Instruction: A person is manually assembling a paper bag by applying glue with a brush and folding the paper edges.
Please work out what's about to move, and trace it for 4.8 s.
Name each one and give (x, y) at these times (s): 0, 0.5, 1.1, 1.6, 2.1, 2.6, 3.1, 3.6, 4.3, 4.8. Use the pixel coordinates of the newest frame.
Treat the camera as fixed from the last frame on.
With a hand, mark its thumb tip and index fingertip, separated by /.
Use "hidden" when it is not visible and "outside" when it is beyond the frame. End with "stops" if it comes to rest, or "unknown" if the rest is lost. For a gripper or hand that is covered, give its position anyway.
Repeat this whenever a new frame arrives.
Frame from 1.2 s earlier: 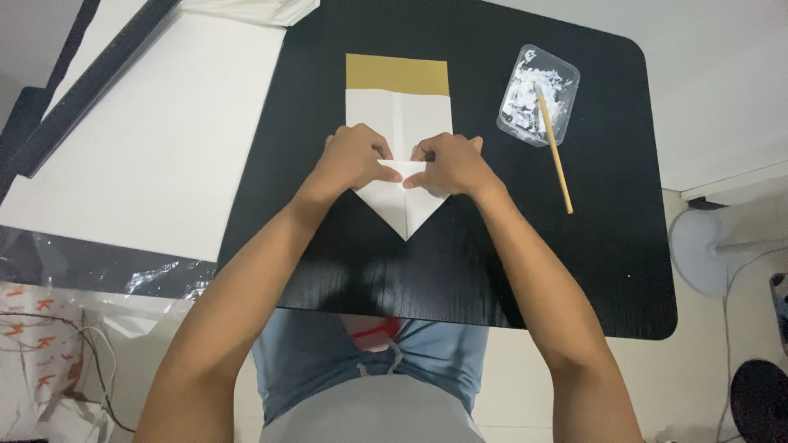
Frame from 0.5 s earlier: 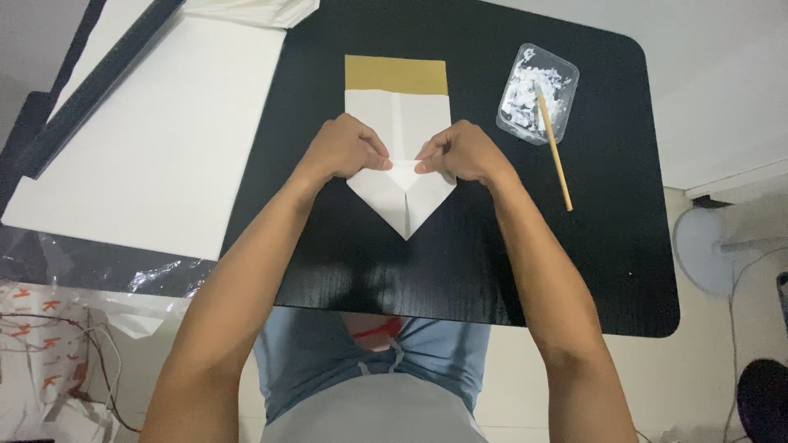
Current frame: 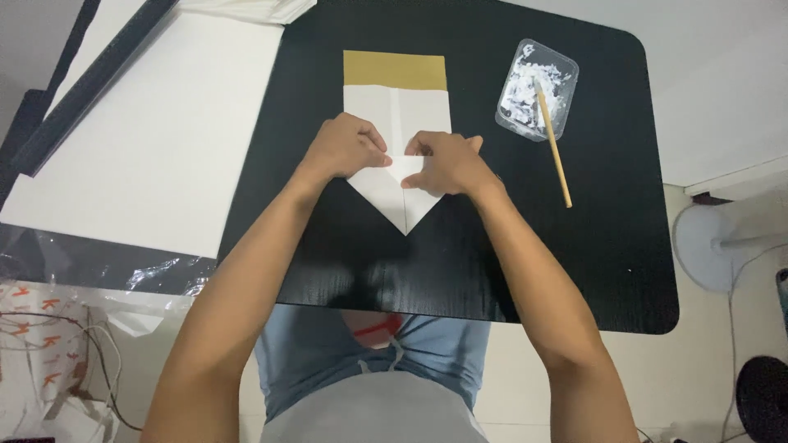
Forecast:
left hand: (388, 162)/(388, 152) (354, 197)/(356, 196) (342, 209)/(362, 206) (341, 214)/(359, 203) (351, 211)/(362, 205) (410, 182)/(420, 187) (431, 168)/(432, 184) (433, 174)/(439, 186) (368, 212)/(377, 210) (376, 224)/(390, 224)
right hand: (409, 186)/(409, 157) (451, 201)/(445, 198) (419, 209)/(405, 207) (403, 213)/(384, 210) (415, 232)/(402, 233) (473, 206)/(449, 192) (470, 205)/(447, 198) (435, 234)/(419, 236) (446, 214)/(426, 210) (443, 226)/(417, 222)

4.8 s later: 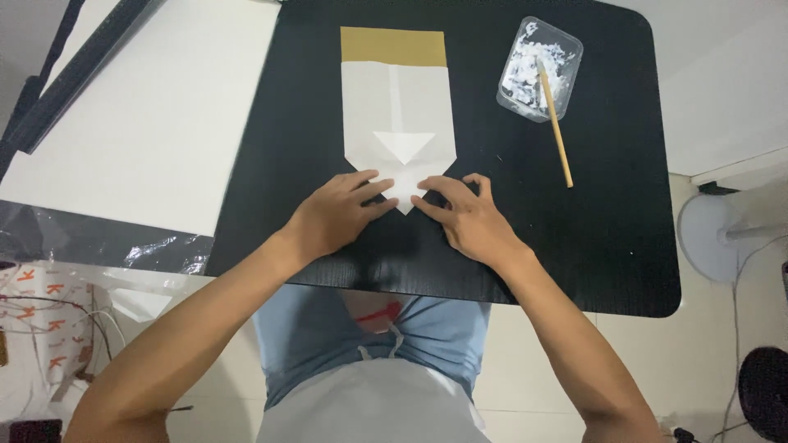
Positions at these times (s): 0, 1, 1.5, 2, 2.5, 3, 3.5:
white paper bag with mustard band: (398, 113) (385, 212) (391, 219) (392, 195) (379, 144) (374, 137) (375, 132)
left hand: (373, 206)/(388, 206) (367, 304)/(366, 305) (369, 303)/(370, 306) (380, 265)/(369, 265) (376, 207)/(386, 199) (373, 202)/(388, 183) (374, 190)/(390, 174)
right hand: (440, 206)/(414, 203) (421, 306)/(418, 292) (422, 299)/(420, 296) (422, 265)/(424, 264) (422, 213)/(413, 206) (385, 249)/(393, 206) (386, 253)/(401, 198)

